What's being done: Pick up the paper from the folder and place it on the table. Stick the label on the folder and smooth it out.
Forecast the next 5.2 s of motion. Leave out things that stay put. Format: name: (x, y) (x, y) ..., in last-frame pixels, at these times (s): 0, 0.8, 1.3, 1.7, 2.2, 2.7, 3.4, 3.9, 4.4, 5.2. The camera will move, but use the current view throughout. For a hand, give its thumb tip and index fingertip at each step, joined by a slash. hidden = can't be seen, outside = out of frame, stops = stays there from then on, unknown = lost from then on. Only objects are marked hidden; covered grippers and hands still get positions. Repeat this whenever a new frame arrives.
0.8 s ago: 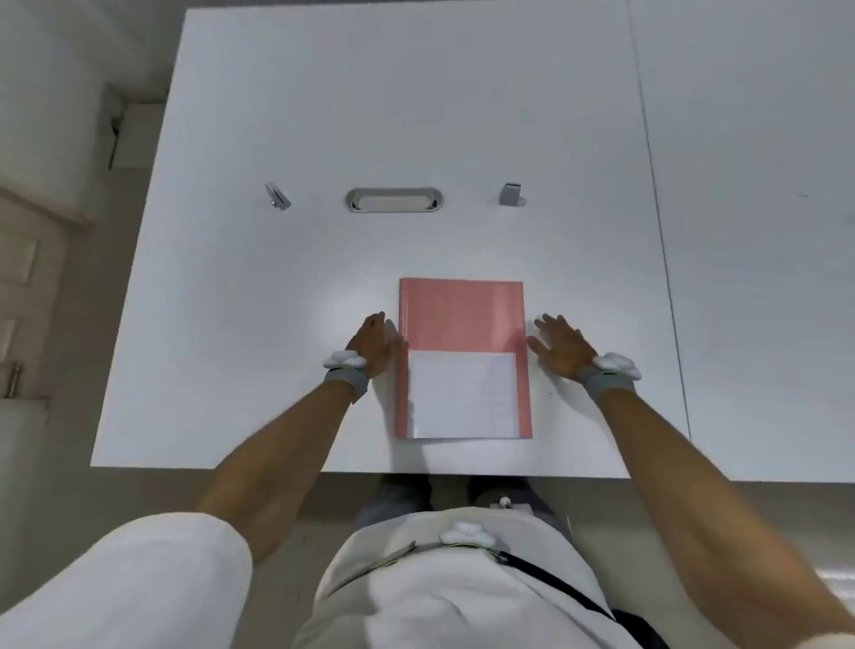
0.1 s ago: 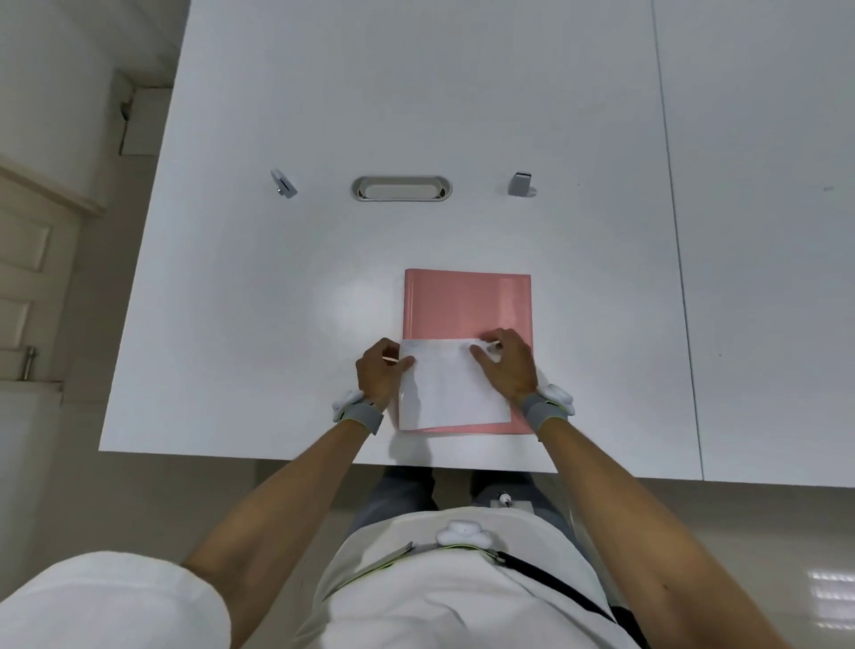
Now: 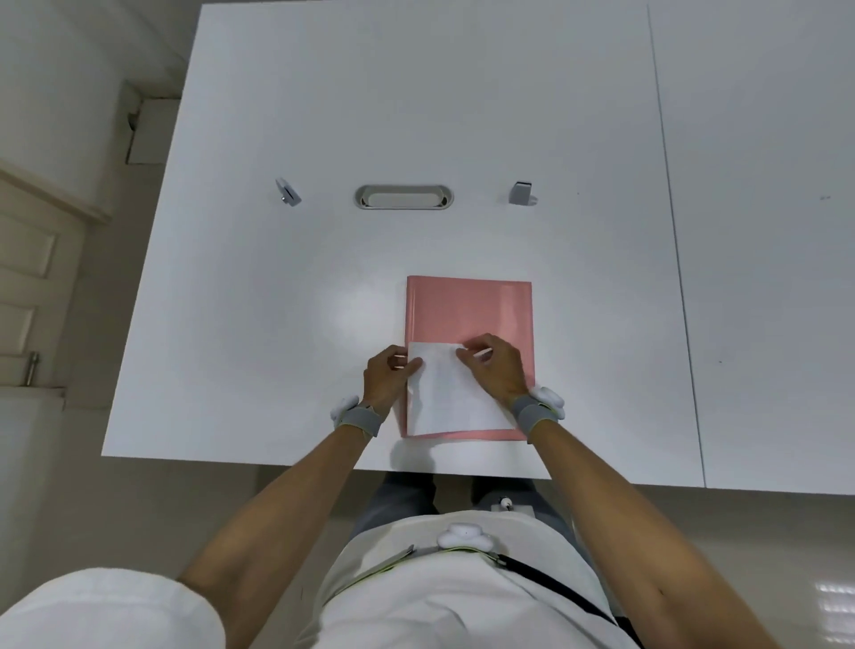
white paper sheet: (460, 388) (471, 384) (350, 382) (335, 384) stops
small white label: hidden (445, 340) (457, 323) (455, 315) (446, 286) (437, 280) stops
left hand: (420, 363)/(412, 360) (432, 356)/(429, 356) (300, 359)/(302, 352) (295, 356)/(280, 353) (415, 323)/(405, 299) stops
right hand: (462, 351)/(468, 349) (457, 342)/(457, 344) (469, 330)/(469, 332) (468, 321)/(468, 322) (456, 290)/(457, 293) (447, 282)/(448, 285) (448, 284)/(447, 286) (445, 283)/(447, 287) (431, 271)/(456, 286) (434, 278)/(458, 287)

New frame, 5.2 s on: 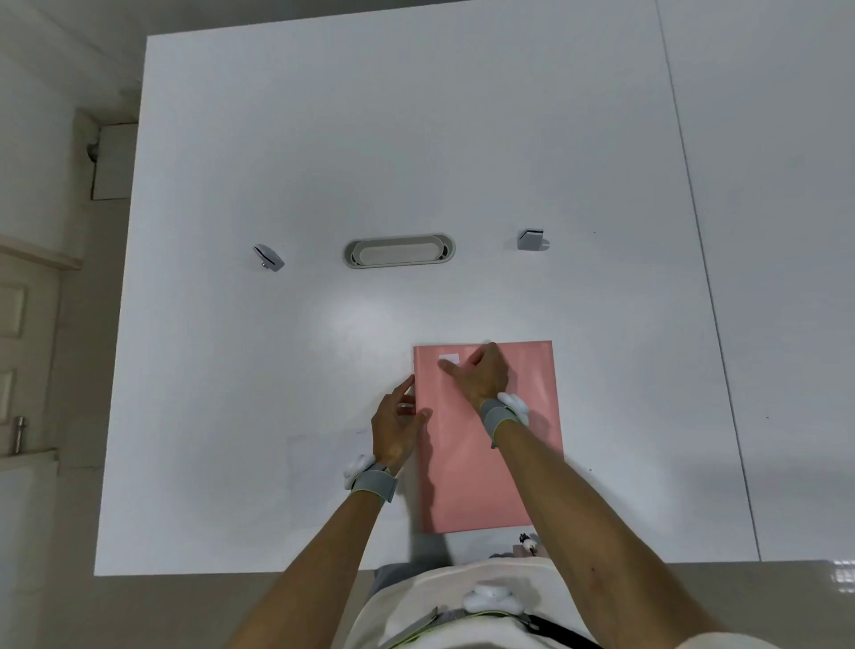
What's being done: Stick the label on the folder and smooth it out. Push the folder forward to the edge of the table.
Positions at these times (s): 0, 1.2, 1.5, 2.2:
pink folder: (489, 434) (488, 431) (480, 406) (469, 357)
small white label: (449, 359) (451, 365) (445, 341) (435, 289)
left hand: (432, 409)/(414, 380) (433, 436)/(417, 411) (427, 407)/(409, 384) (416, 348)/(400, 331)
right hand: (444, 359)/(472, 364) (543, 425)/(558, 403) (536, 398)/(542, 390) (530, 351)/(540, 329)

